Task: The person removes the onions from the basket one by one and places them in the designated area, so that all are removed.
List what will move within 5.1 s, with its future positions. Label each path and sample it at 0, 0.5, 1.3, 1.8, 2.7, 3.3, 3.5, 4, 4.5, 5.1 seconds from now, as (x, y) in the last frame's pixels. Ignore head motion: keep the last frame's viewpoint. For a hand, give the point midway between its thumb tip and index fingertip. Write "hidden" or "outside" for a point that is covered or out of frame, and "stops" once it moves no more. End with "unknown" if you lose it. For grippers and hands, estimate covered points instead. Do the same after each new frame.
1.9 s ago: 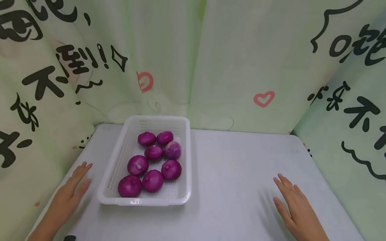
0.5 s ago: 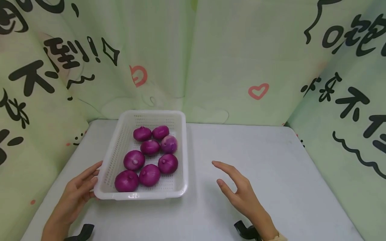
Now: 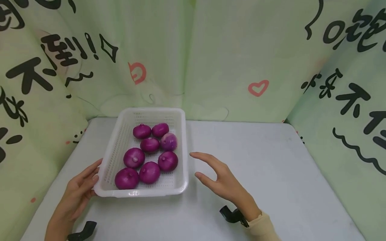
right hand: (199, 164) (177, 163) (165, 158) (168, 158) (172, 160) (173, 161) (173, 162) (172, 160) (172, 159) (172, 156)

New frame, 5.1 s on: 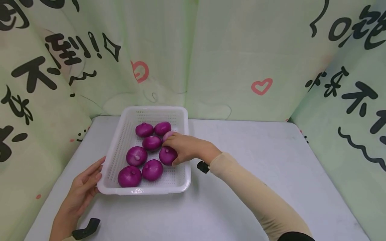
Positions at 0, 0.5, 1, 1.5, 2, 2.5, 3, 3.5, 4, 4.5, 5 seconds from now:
purple onion: (168, 155) (167, 153) (167, 146) (170, 137) (178, 130) (187, 126) (197, 125) (207, 126) (212, 129) (214, 131) (214, 133)
right hand: (174, 155) (172, 153) (172, 146) (176, 135) (183, 130) (191, 126) (201, 123) (211, 124) (217, 127) (218, 129) (218, 132)

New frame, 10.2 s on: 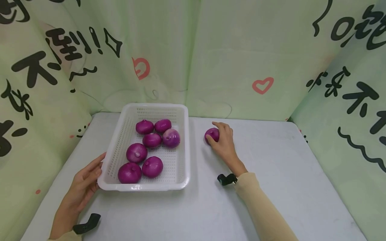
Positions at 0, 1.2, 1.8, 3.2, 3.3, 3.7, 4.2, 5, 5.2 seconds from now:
pale purple and white onion: (171, 138) (171, 138) (171, 138) (169, 139) (169, 138) (168, 136) (169, 134) (185, 125) (190, 127)
right hand: (215, 130) (183, 128) (176, 134) (175, 141) (175, 140) (174, 137) (175, 132) (192, 122) (198, 124)

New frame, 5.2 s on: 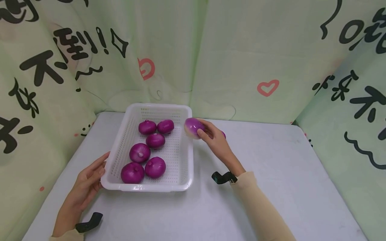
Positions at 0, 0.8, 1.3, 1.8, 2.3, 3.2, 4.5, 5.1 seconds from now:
pale purple and white onion: (194, 129) (220, 133) (233, 135) (235, 140) (234, 142) stops
right hand: (202, 125) (228, 131) (240, 132) (244, 136) (243, 139) (243, 140) (243, 140) (244, 137)

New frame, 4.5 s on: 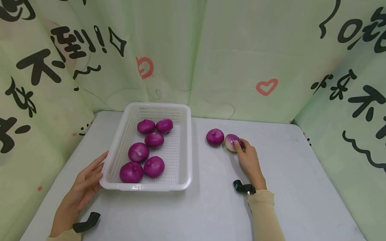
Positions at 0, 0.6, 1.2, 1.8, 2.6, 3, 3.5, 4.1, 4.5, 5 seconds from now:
right hand: (242, 140) (243, 136) (221, 135) (188, 148) (160, 166) (157, 170) (158, 168) (156, 170) (156, 169) (161, 162)

